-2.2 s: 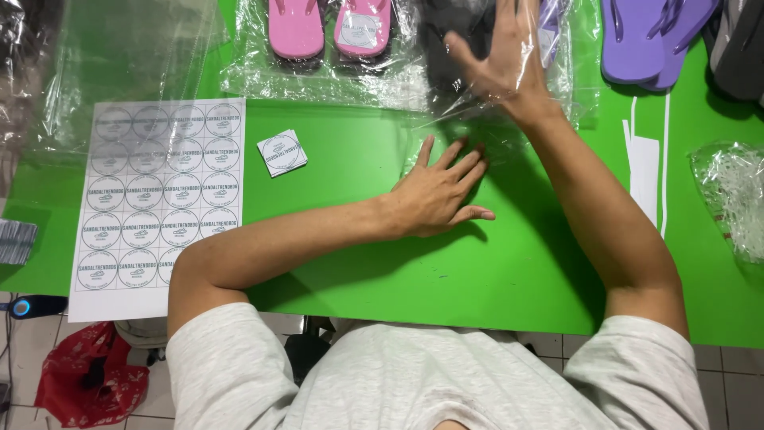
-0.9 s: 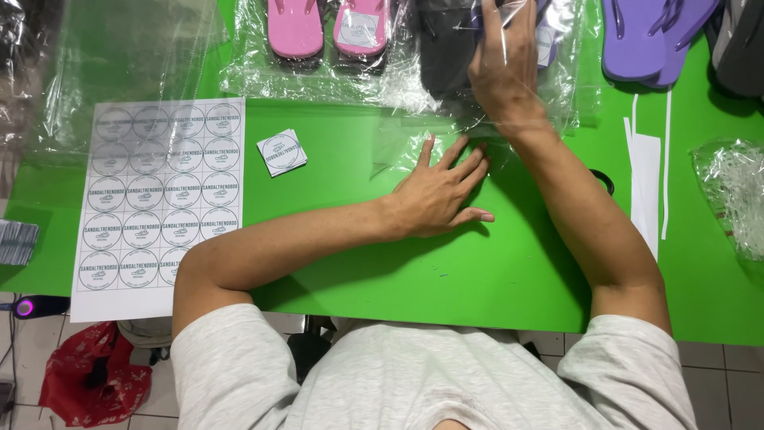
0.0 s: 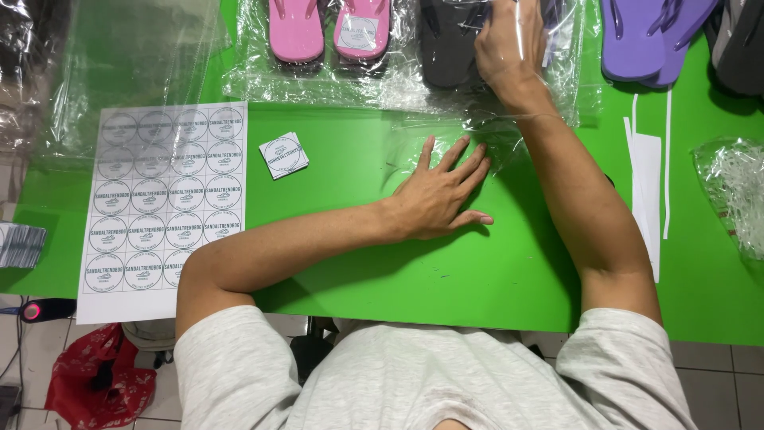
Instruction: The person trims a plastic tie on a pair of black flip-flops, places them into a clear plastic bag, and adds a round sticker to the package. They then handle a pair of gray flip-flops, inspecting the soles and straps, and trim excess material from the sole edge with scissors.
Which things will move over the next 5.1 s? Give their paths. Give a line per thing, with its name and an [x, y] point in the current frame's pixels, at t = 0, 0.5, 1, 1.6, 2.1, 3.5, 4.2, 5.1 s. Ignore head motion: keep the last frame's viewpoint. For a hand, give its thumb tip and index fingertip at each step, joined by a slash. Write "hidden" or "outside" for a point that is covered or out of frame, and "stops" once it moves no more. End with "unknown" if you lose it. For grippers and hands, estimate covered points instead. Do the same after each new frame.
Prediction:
pair of black flip-flops: [470, 38] [469, 40] [479, 54] stops
white sticker with round logo: [283, 155] [283, 155] [283, 155] [283, 155] [283, 155] [436, 188] [507, 155] [487, 104]
left hand: [491, 222]/[490, 160] [496, 218]/[489, 160] [411, 128]/[449, 102] [393, 194]/[401, 133] [386, 151]/[390, 137] [427, 183]/[416, 192] [425, 141]/[428, 135] [458, 102]/[453, 101]
right hand: [506, 19]/[497, 4] [490, 44]/outside [533, 191]/[545, 182] [544, 206]/[551, 148] [560, 189]/[553, 143] [472, 216]/[477, 192] [528, 167]/[518, 172] [491, 127]/[489, 116]

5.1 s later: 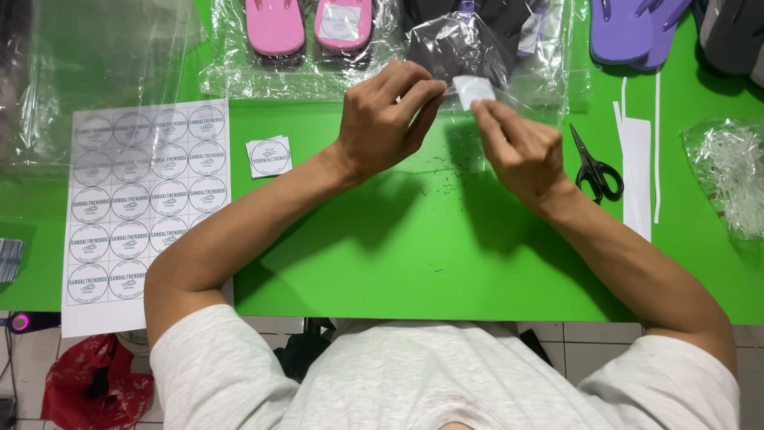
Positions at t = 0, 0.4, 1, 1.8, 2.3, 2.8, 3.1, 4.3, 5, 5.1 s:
white sticker with round logo: [474, 92] [490, 56] [485, 58] [485, 58] [485, 58] [485, 58] [485, 58] hidden hidden hidden
left hand: [444, 91]/[439, 89] [441, 106]/[434, 109] [416, 156]/[415, 129] [377, 133]/[380, 124] [374, 121]/[369, 89] [407, 132]/[429, 116] [409, 143]/[381, 112] unknown
right hand: [479, 116]/[477, 104] [492, 84]/[479, 69] [507, 176]/[529, 131] [526, 178]/[535, 129] [542, 137]/[561, 96] [496, 144]/[483, 114] [493, 149]/[502, 110] unknown

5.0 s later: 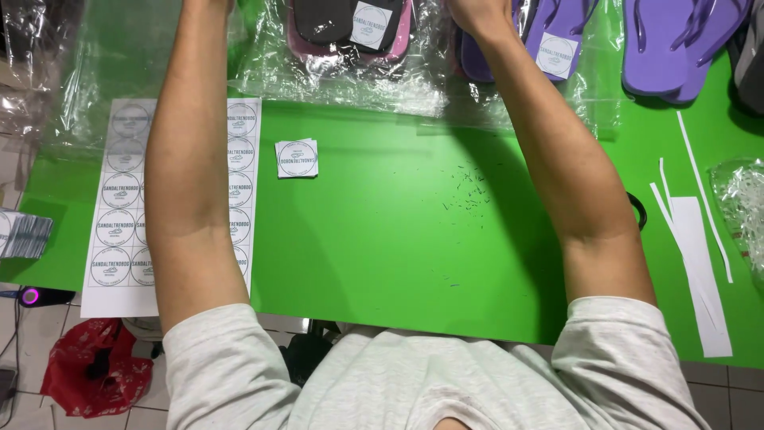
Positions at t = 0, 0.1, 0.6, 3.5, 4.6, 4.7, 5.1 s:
gray Daisy flip-flop: hidden hidden hidden [761, 83] [461, 129] [458, 131] [460, 139]

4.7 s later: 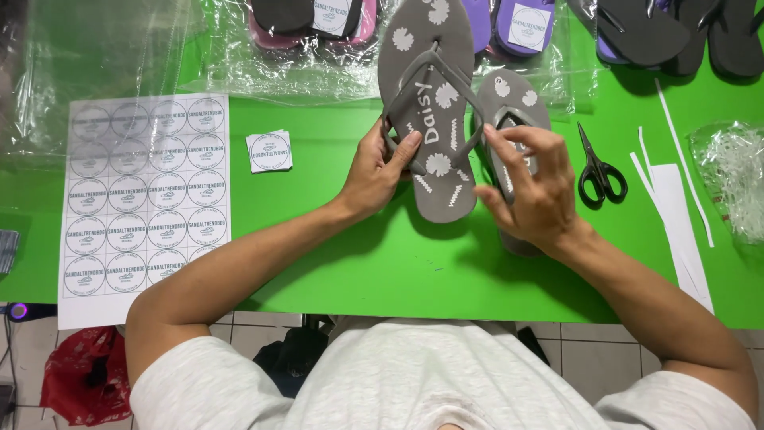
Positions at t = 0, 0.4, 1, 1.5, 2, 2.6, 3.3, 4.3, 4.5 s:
gray Daisy flip-flop: [430, 107] [432, 116] [451, 131] [452, 155] [459, 153] [463, 143] [462, 154] [460, 173] [449, 194]
left hand: [422, 131]/[422, 126] [425, 134]/[422, 136] [423, 139]/[436, 130] [431, 153]/[446, 136] [437, 164]/[423, 145] [455, 190]/[459, 159] [458, 202]/[458, 200] [452, 208]/[458, 126] [442, 184]/[435, 94]
right hand: [471, 191]/[483, 130] [426, 241]/[438, 163] [485, 194]/[472, 165] [511, 160]/[505, 95] [493, 177]/[525, 125] [447, 209]/[519, 122] [493, 166]/[499, 147] [490, 182]/[493, 158] [477, 203]/[472, 182]

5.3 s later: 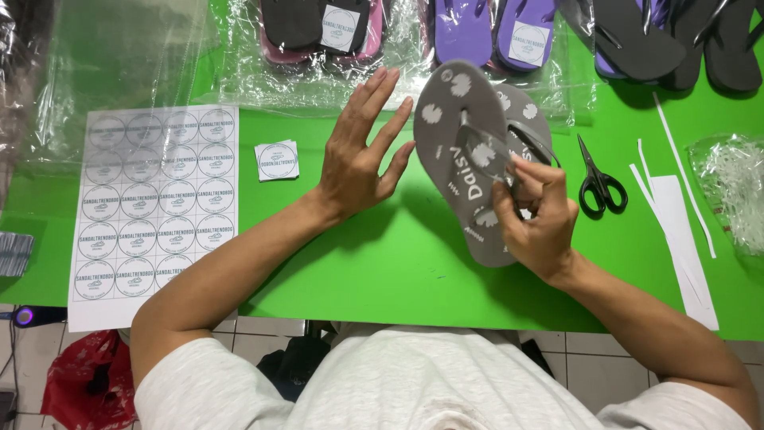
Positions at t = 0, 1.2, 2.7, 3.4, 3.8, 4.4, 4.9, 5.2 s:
gray Daisy flip-flop: [470, 162] [442, 190] [441, 190] [409, 122] [399, 103] [431, 115] [447, 132] [447, 127]
left hand: [413, 140]/[414, 108] [434, 165]/[442, 127] [438, 177]/[453, 145] [382, 137]/[450, 149] [371, 127]/[450, 154] [386, 143]/[450, 141] [403, 144]/[459, 181] [403, 150]/[453, 178]
right hand: [500, 185]/[520, 166] [526, 158]/[540, 95] [485, 191]/[459, 166] [391, 258]/[375, 254] [410, 233]/[384, 224] [422, 232]/[395, 184] [474, 167]/[494, 83] [435, 224]/[416, 161]

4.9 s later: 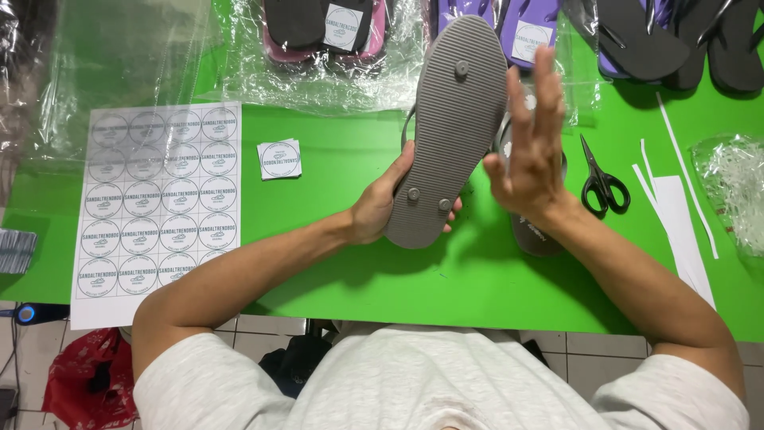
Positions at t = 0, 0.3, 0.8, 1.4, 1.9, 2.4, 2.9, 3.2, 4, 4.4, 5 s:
gray Daisy flip-flop: [451, 131] [452, 127] [450, 146] [454, 158] [431, 126] [461, 165] [455, 147] [436, 130] [432, 122] [432, 116] [433, 107]
left hand: [408, 144]/[463, 181] [407, 150]/[457, 178] [420, 156]/[462, 198] [418, 165]/[451, 193] [403, 131]/[420, 142] [424, 170]/[440, 178] [419, 157]/[439, 172] [405, 134]/[418, 163] [403, 139]/[423, 128] [428, 167]/[432, 132] [414, 160]/[438, 136]
right hand: [479, 167]/[499, 83] [439, 224]/[420, 160] [478, 152]/[490, 97] [430, 219]/[411, 160] [442, 227]/[418, 197] [519, 151]/[514, 77] [486, 171]/[524, 82] [402, 266]/[397, 206] [478, 386]/[478, 377] outside outside/[640, 424]

